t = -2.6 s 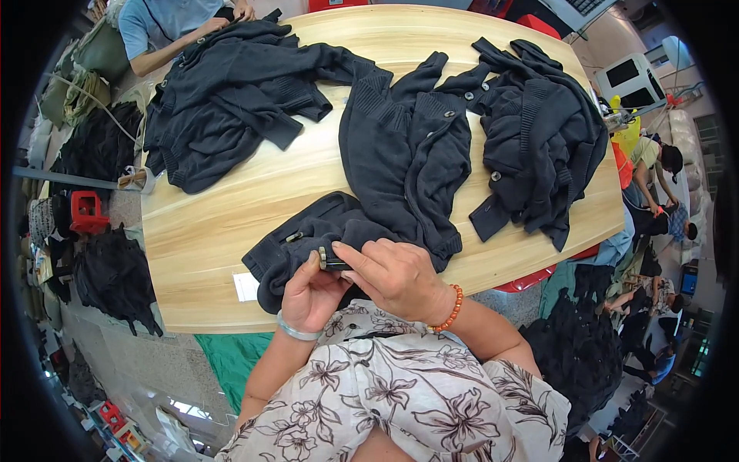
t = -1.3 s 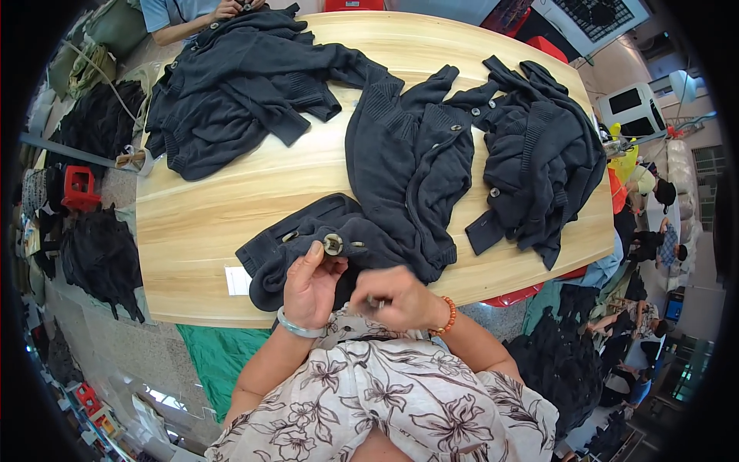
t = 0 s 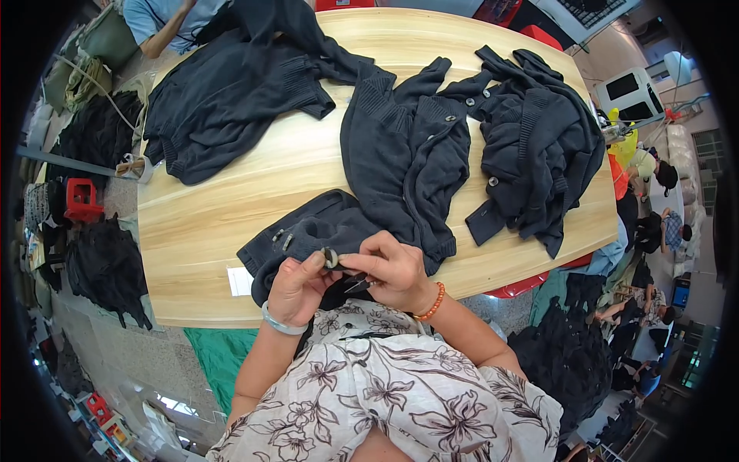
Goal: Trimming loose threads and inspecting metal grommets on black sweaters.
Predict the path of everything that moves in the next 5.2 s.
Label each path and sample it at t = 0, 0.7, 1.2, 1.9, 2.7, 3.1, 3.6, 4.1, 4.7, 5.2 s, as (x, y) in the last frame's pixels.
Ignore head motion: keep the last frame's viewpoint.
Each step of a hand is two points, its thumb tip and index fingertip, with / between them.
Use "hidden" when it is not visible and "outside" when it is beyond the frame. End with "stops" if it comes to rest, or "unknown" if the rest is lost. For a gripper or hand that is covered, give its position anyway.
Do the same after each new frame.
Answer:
black buttoned sweater: (318, 243) (315, 233) (314, 228) (317, 229) (324, 228) stops
small thread snips: (359, 283) (347, 253) (368, 239) (384, 242) (349, 248) (380, 238) (369, 243) (365, 240) stops
left hand: (317, 256)/(330, 253) (299, 244)/(309, 241) (317, 232)/(326, 227) (315, 237)/(332, 227) (320, 241)/(333, 230) (326, 237)/(338, 229) (336, 239)/(349, 230) stops
right hand: (358, 274)/(350, 254) (336, 260)/(320, 237) (351, 237)/(349, 226) (366, 252)/(359, 215) (363, 254)/(350, 230) (390, 246)/(383, 216) (381, 254)/(374, 224) (377, 248)/(371, 222) stops

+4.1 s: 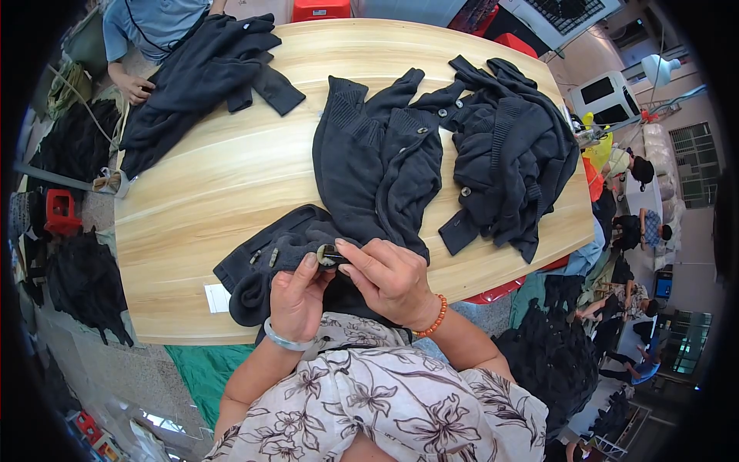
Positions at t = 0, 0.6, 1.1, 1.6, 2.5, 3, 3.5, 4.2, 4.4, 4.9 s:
black buttoned sweater: (298, 246) (298, 244) (297, 245) (299, 242) (294, 265) (309, 262) (298, 262) (292, 252) (289, 258) (284, 258)
small thread snips: (337, 258) (340, 255) (338, 255) (344, 247) (353, 256) (356, 308) (374, 307) (352, 263) (372, 279) (360, 277)
left hand: (309, 257)/(320, 247) (310, 253)/(321, 247) (310, 253)/(321, 243) (308, 249)/(320, 241) (193, 253)/(203, 238) (295, 246)/(318, 261) (260, 251)/(277, 247) (295, 265)/(319, 263) (316, 269)/(321, 289) (321, 277)/(326, 269)
right hand: (350, 265)/(343, 241) (350, 267)/(345, 240) (346, 266)/(345, 238) (351, 256)/(351, 233) (348, 257)/(342, 238) (364, 287)/(340, 281) (368, 313)/(364, 295) (332, 272)/(322, 245) (343, 274)/(341, 263) (342, 272)/(343, 264)

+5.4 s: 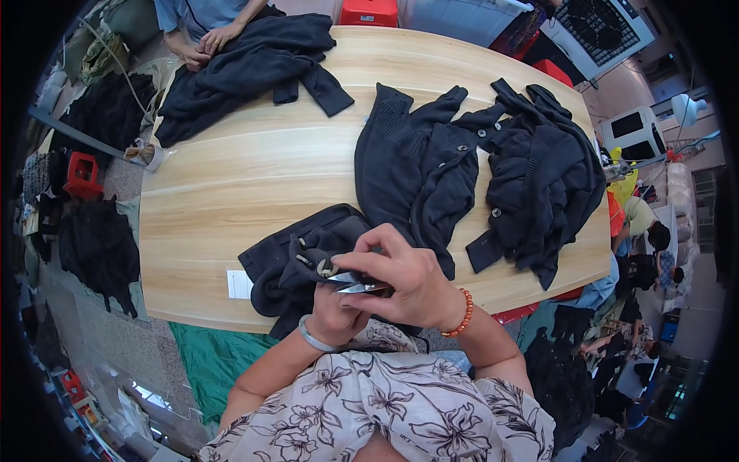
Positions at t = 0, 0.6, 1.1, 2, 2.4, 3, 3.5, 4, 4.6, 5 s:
black buttoned sweater: (314, 256) (329, 261) (324, 252) (322, 245) (344, 252) (345, 244) (348, 239) (348, 238) (354, 237) (354, 234)
small thread snips: (360, 284) (399, 249) (377, 248) (357, 261) (390, 265) (363, 256) (359, 251) (355, 250) (348, 245) (339, 238)
left hand: (371, 298)/(379, 282) (378, 296)/(384, 285) (356, 281)/(347, 270) (357, 265)/(352, 257) (337, 250)/(339, 246) (337, 253)/(342, 250) (337, 252)/(341, 251) (330, 250)/(335, 245) (324, 244)/(332, 234) (320, 243)/(327, 235)
right hand: (358, 295)/(348, 260) (380, 250)/(381, 247) (358, 255)/(359, 258) (366, 255)/(360, 243) (385, 272)/(392, 257) (368, 270)/(379, 262) (365, 262)/(379, 260) (363, 261)/(376, 259) (357, 255)/(370, 252) (355, 245)/(353, 229)

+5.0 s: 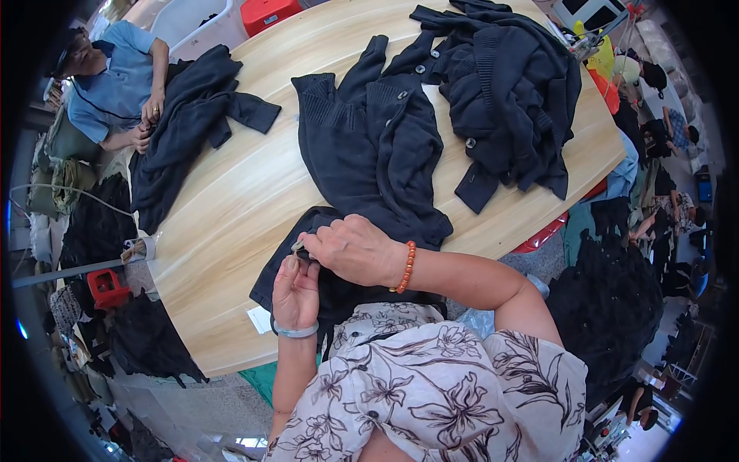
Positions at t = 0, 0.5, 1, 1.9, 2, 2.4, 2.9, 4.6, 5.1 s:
black buttoned sweater: (318, 240) (329, 268) (325, 268) (299, 255) (298, 256) (297, 256) (300, 253) stops
small thread snips: (304, 252) (349, 231) (357, 246) (345, 254) (344, 254) (346, 253) (347, 257) (336, 257) (329, 255)
left hand: (290, 263)/(293, 254) (244, 267)/(253, 266) (284, 261)/(293, 258) (301, 261)/(309, 260) (302, 261)/(311, 260) (305, 260)/(313, 264) (308, 258)/(316, 265) (317, 262)/(314, 248) (325, 264)/(321, 249)
right hand: (321, 251)/(313, 237) (337, 249)/(343, 223) (350, 255)/(345, 244) (330, 266)/(314, 242) (328, 267)/(312, 246) (330, 266)/(313, 249) (327, 259)/(318, 247) (347, 262)/(342, 245) (341, 264)/(344, 250)

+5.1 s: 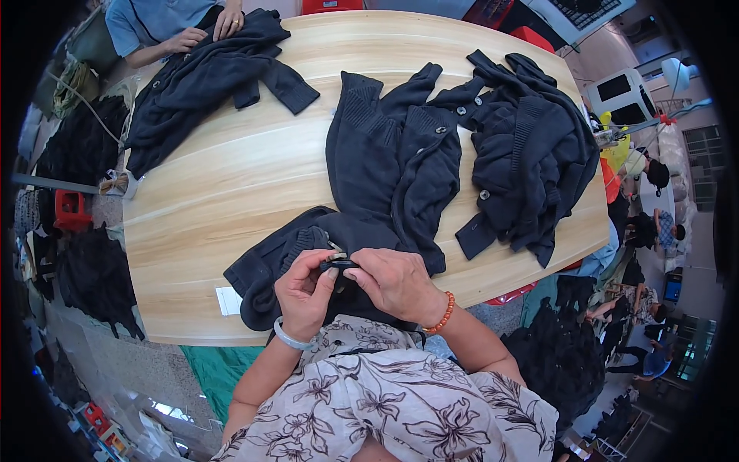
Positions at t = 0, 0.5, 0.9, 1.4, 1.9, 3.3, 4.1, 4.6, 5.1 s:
small thread snips: (342, 263) (345, 263) (351, 265) (362, 255) (341, 237) (358, 277) (380, 279) (380, 286) (373, 288)
left hand: (334, 270)/(334, 254) (335, 270)/(335, 253) (339, 272)/(339, 257) (340, 270)/(340, 253) (338, 270)/(341, 266) (321, 270)/(334, 276) (341, 278)/(339, 270) (333, 270)/(330, 264) (352, 284)/(353, 262)
right hand: (352, 275)/(359, 262) (354, 276)/(365, 264) (355, 260)/(349, 251) (350, 259)/(346, 247) (336, 238)/(334, 229) (349, 278)/(342, 263) (356, 271)/(355, 264) (371, 281)/(363, 267) (369, 284)/(361, 271)

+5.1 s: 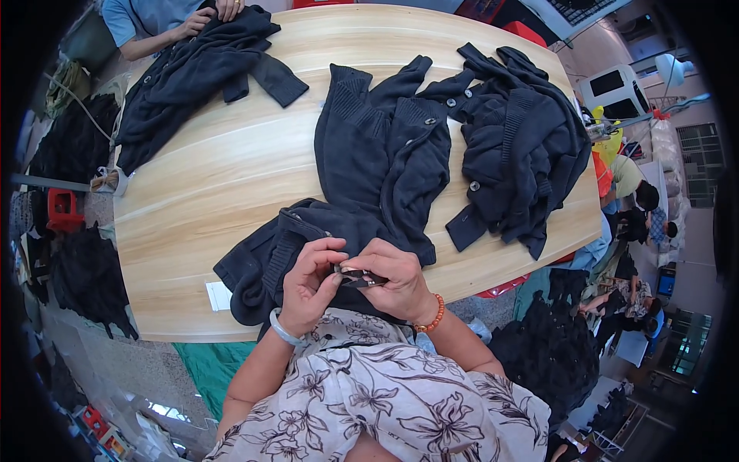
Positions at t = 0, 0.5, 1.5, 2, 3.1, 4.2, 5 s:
black buttoned sweater: (305, 243) (302, 243) (309, 242) (319, 258) (304, 251) (311, 250) (310, 249)
small thread snips: (361, 278) (358, 279) (340, 264) (352, 251) (344, 266) (363, 268) (347, 279)
left hand: (340, 275)/(341, 253) (343, 271)/(343, 262) (326, 266)/(326, 264) (287, 246)/(295, 232) (317, 267)/(318, 257) (325, 274)/(323, 261) (315, 268)/(299, 238)
right hand: (357, 275)/(348, 261) (355, 275)/(347, 259) (348, 271)/(355, 262) (336, 262)/(331, 231) (341, 278)/(352, 263) (338, 277)/(352, 257) (334, 276)/(335, 269)

